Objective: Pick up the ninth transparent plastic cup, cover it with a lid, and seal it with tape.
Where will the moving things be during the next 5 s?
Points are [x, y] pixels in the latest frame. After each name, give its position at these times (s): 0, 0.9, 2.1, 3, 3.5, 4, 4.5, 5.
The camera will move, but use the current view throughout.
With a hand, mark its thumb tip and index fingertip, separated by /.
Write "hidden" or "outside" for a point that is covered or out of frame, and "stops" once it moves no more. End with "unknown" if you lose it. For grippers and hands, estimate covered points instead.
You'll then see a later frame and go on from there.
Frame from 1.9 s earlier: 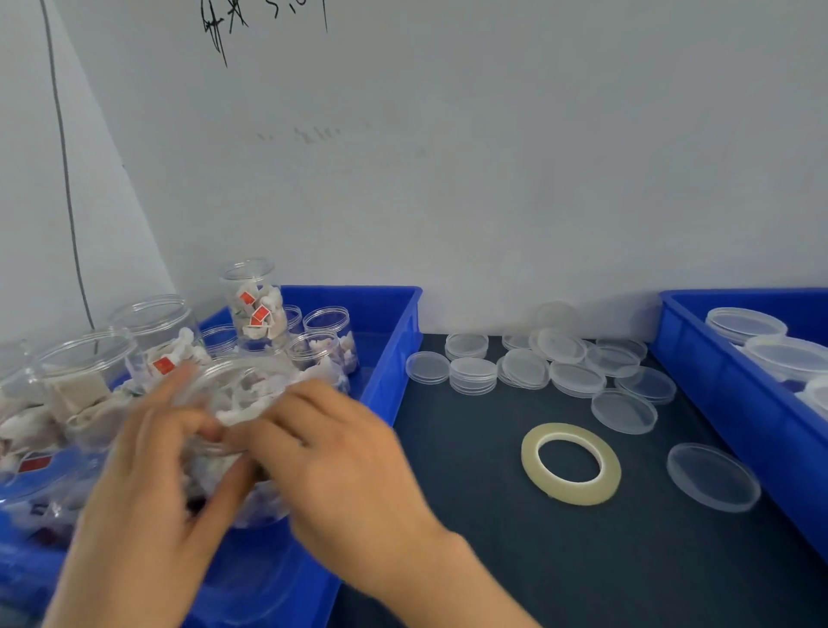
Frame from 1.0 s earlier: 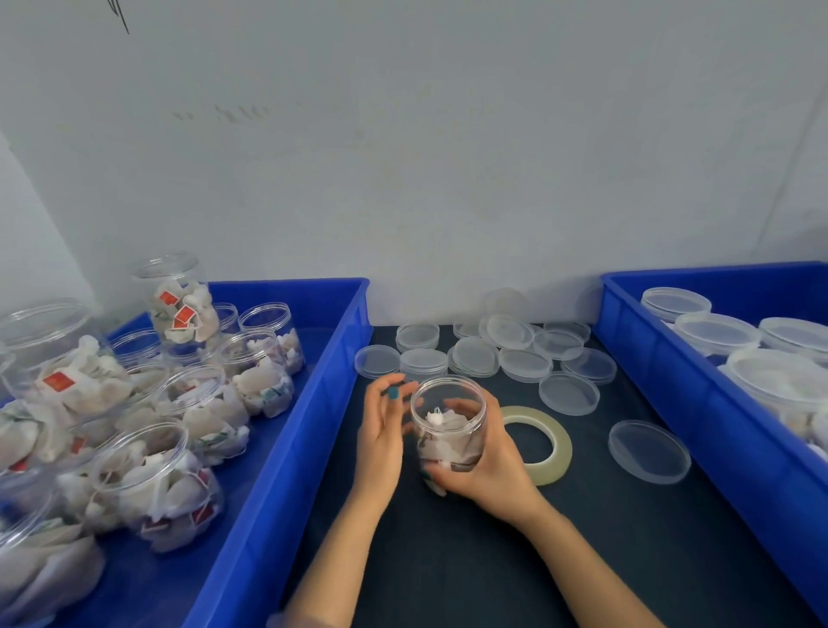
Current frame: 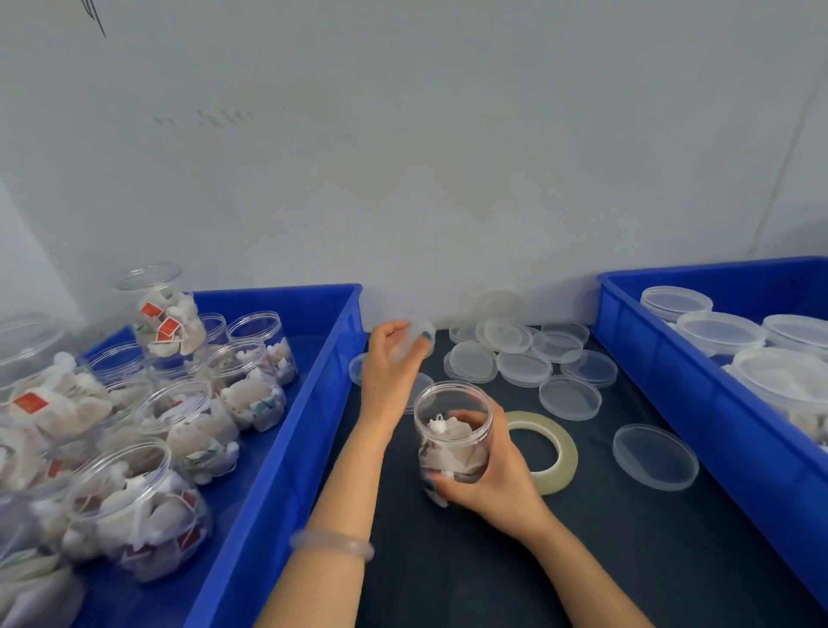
clear plastic jar of tea bags: [454, 438] [464, 460] [454, 449] hidden hidden [447, 442] stops
translucent round plastic lid: [413, 342] [466, 413] [449, 400] [446, 407] [444, 413] stops
yellowish tape roll: [534, 452] [534, 452] [528, 446] [516, 386] [511, 384] [549, 397] [553, 395] [535, 395]
left hand: [440, 341]/[422, 327] [500, 432]/[481, 383] [498, 416]/[469, 369] [501, 391]/[498, 371] [493, 394]/[486, 390] [468, 430]/[468, 433] [393, 438]/[398, 443] [396, 414]/[397, 414]
right hand: [427, 481]/[462, 394] [443, 481]/[455, 418] [542, 487]/[529, 466] [534, 418]/[518, 410] [520, 409]/[503, 404] [515, 417]/[549, 437] [515, 415]/[546, 428] [499, 406]/[535, 423]

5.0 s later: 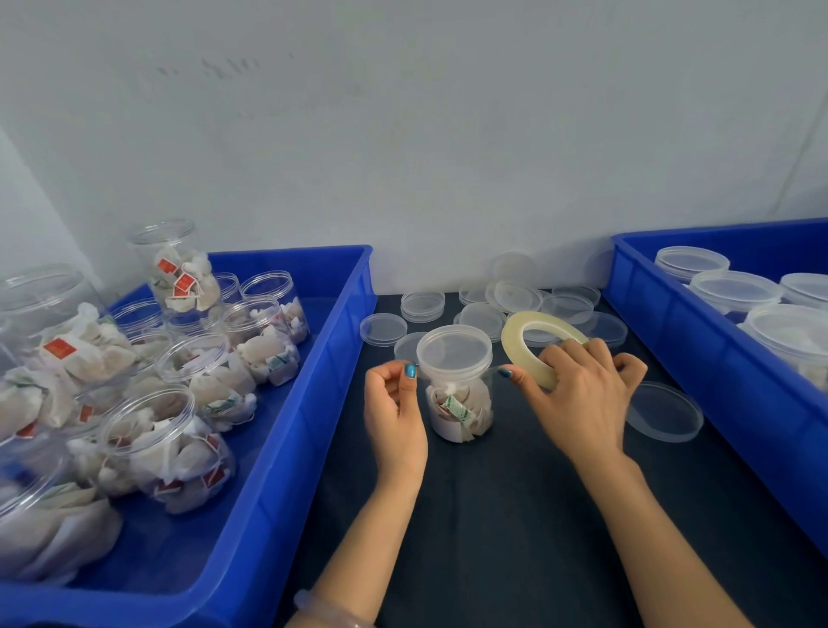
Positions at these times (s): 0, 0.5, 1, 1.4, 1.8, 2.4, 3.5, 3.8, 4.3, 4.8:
clear plastic jar of tea bags: [457, 394] [457, 394] [460, 406] [459, 419] [464, 429] [464, 432] [465, 415] [467, 425] [461, 423] [443, 430]
translucent round plastic lid: [454, 351] [454, 351] [458, 350] [460, 350] [467, 354] [472, 367] [473, 350] [475, 358] [459, 362] [442, 358]
yellowish tape roll: [546, 350] [539, 353] [539, 363] [544, 359] [529, 358] [510, 359] [547, 374] [546, 378] [530, 381] [518, 363]
left hand: [408, 367]/[410, 367] [416, 352]/[419, 347] [485, 387]/[444, 342] [464, 374]/[467, 362] [453, 369]/[491, 382] [449, 362]/[475, 368] [487, 405]/[457, 351] [484, 406]/[458, 358] [483, 402]/[459, 359] [431, 374]/[453, 368]
right hand: [510, 359]/[545, 378] [516, 356]/[539, 378] [518, 356]/[552, 393] [525, 350]/[558, 381] [518, 350]/[535, 377] [508, 367]/[485, 365] [531, 367]/[529, 378] [522, 373]/[513, 354] [504, 391]/[492, 355] [524, 369]/[507, 338]

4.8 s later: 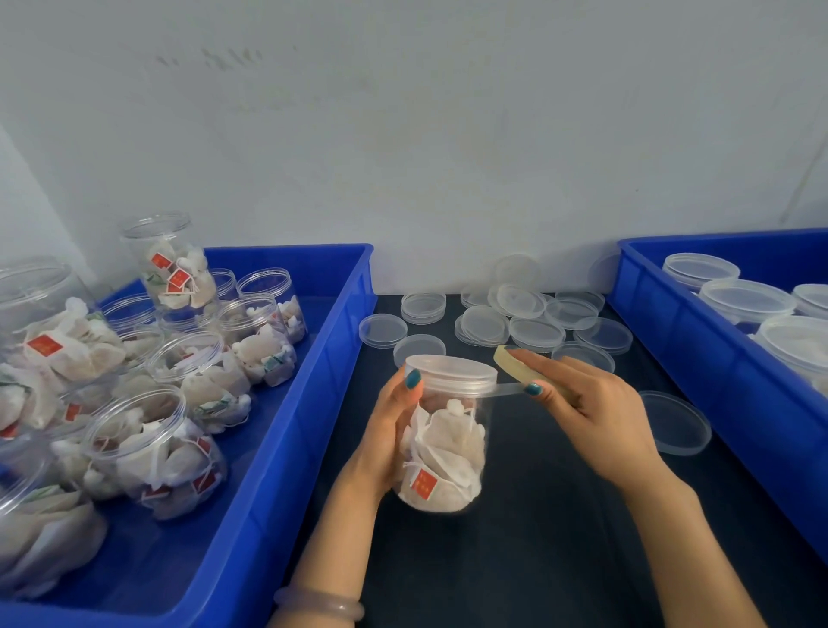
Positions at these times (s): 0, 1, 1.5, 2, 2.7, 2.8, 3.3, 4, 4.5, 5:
clear plastic jar of tea bags: [445, 440] [471, 421] [469, 434] [470, 432] [483, 435] [494, 454] [479, 444] [468, 425] [681, 291] [799, 272]
translucent round plastic lid: [452, 372] [478, 375] [479, 376] [480, 375] [489, 369] [502, 393] [482, 380] [470, 388] [730, 277] outside
yellowish tape roll: [524, 370] [537, 370] [526, 362] [534, 356] [545, 338] [598, 329] [536, 395] [530, 415] stops
left hand: [434, 381]/[455, 374] [440, 362]/[453, 335] [528, 401]/[474, 349] [506, 386]/[473, 336] [521, 385]/[487, 353] [524, 401]/[492, 369] [512, 387]/[485, 356] [431, 362]/[449, 350] [470, 417]/[493, 414] [473, 428]/[493, 426]
right hand: [531, 378]/[512, 344] [524, 392]/[504, 356] [537, 403]/[494, 354] [527, 386]/[495, 354] [538, 352]/[501, 338] [572, 326]/[538, 312] [514, 411]/[499, 406] [436, 441]/[487, 354] [645, 307]/[751, 259] [812, 218]/outside

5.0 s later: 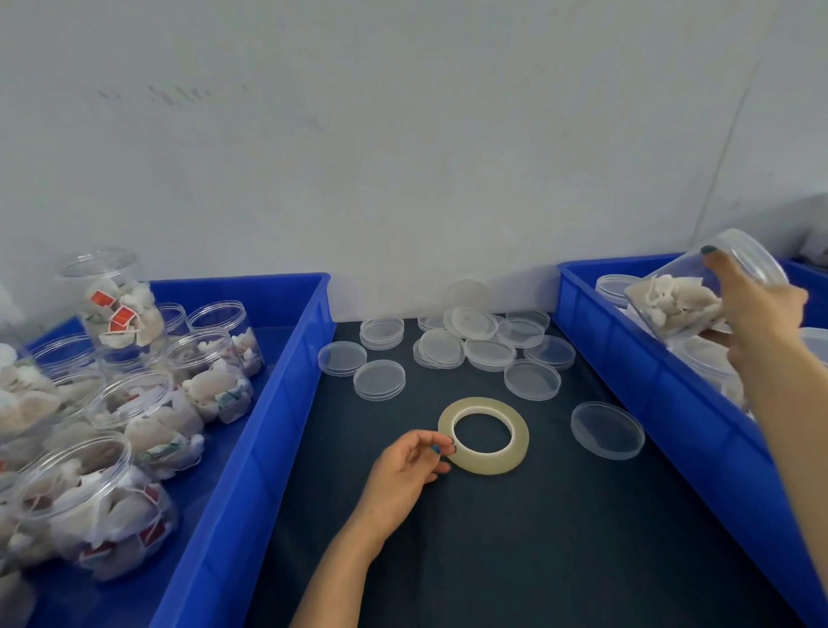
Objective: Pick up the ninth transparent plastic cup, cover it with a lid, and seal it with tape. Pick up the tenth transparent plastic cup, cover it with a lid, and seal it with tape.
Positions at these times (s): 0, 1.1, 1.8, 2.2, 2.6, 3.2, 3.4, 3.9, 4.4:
clear plastic jar of tea bags: [97, 508] [97, 508] [78, 491] [70, 514] [203, 375] [398, 429] [400, 429] [403, 423] [418, 440]
translucent round plastic lid: [379, 378] [379, 378] [379, 378] [379, 378] [379, 378] [379, 378] [379, 378] [370, 336] [409, 388]
left hand: [432, 450]/[451, 446] [436, 474]/[451, 459] [44, 573]/[34, 508] [50, 558]/[29, 536] [244, 433]/[209, 410] [360, 401]/[357, 381] [395, 400]/[377, 364] [380, 337]/[366, 321] [437, 408]/[418, 352]
right hand: [702, 247]/[762, 280] [651, 352]/[678, 323] [94, 566]/[71, 488] [103, 559]/[75, 486] [185, 439]/[230, 328] [369, 471]/[416, 373] [373, 475]/[409, 384] [382, 469]/[420, 392] [385, 469]/[417, 391]

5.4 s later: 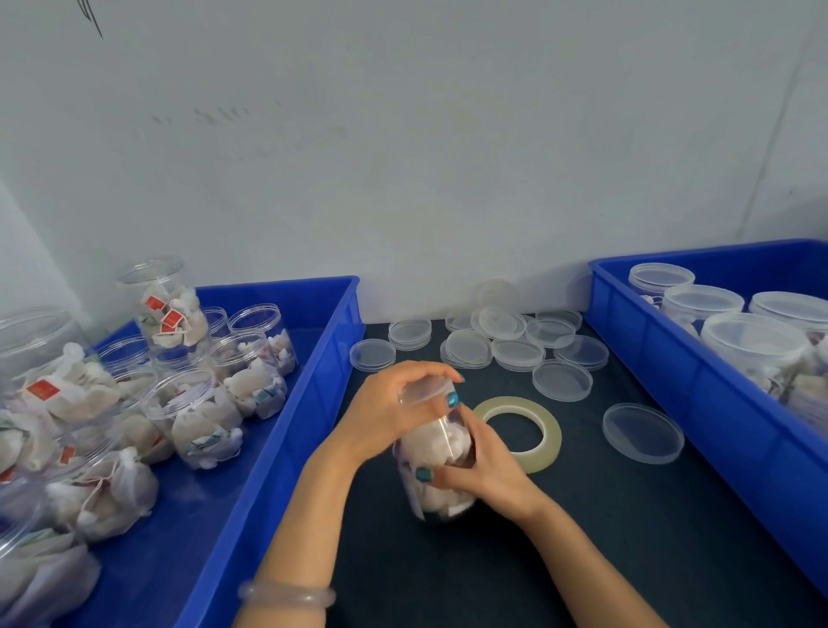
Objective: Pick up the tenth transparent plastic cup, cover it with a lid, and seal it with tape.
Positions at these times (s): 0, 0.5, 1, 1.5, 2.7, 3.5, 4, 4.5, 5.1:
yellowish tape roll: [515, 434] [515, 434] [511, 441] [524, 393] [517, 373] [514, 374] [539, 364] [542, 370] [517, 362]
clear plastic jar of tea bags: [435, 456] [444, 461] [441, 430] [450, 429] hidden [446, 420] stops
translucent round plastic lid: [426, 390] [423, 390] [432, 382] [447, 381] stops
left hand: [456, 394]/[463, 377] [438, 387]/[455, 368] [461, 396]/[454, 356] [481, 391]/[471, 352] [511, 372]/[489, 344] [467, 398]/[468, 401] [369, 420]/[377, 429] [367, 412]/[374, 415] [396, 376]/[404, 377]
right hand: [425, 470]/[425, 417] [436, 450]/[422, 431] [519, 493]/[502, 455] [543, 406]/[530, 394] [532, 376]/[514, 378] [513, 393]/[516, 388] [503, 392]/[537, 402] [500, 391]/[536, 402] [487, 378]/[518, 383]

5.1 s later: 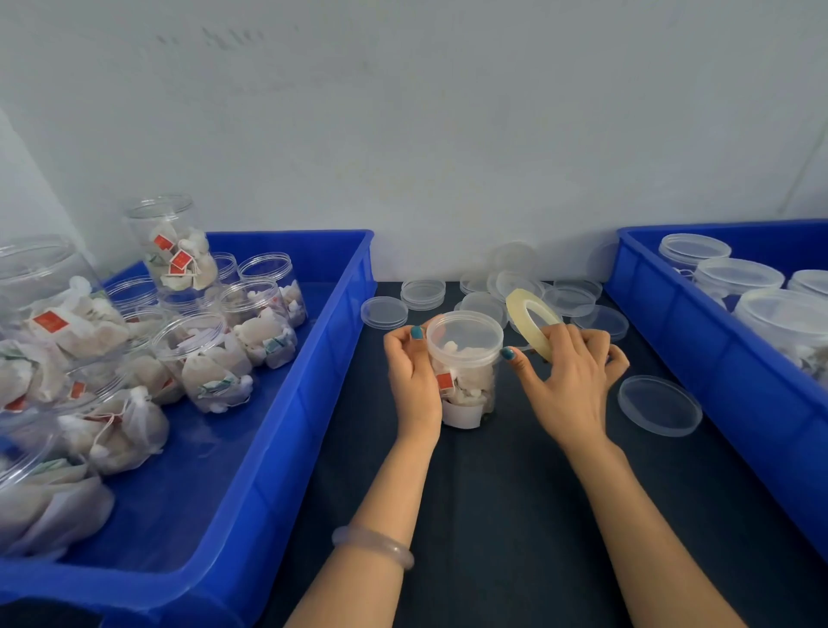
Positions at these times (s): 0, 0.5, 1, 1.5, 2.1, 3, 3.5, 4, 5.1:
yellowish tape roll: [540, 326] [529, 335] [551, 340] [541, 368] [541, 377] [528, 360] [547, 363] [533, 363] [520, 348]
clear plastic jar of tea bags: [466, 378] [466, 378] [457, 388] [457, 408] [464, 418] [448, 394] [461, 409] [459, 411] [475, 420]
translucent round plastic lid: [464, 337] [464, 337] [464, 334] [470, 346] [485, 357] [455, 336] [472, 340] [477, 347] [478, 357]
left hand: [413, 332]/[421, 334] [424, 319]/[435, 311] [483, 374]/[448, 321] [462, 374]/[448, 355] [464, 365]/[479, 358] [480, 389]/[438, 337] [471, 386]/[462, 344] [463, 367]/[443, 321] [504, 409]/[474, 335]
right hand: [508, 339]/[538, 348] [505, 353]/[533, 356] [525, 349]/[537, 356] [517, 355]/[526, 356] [511, 381]/[487, 349] [529, 354]/[514, 346] [531, 350]/[522, 333] [521, 366]/[502, 338] [516, 369]/[501, 332]

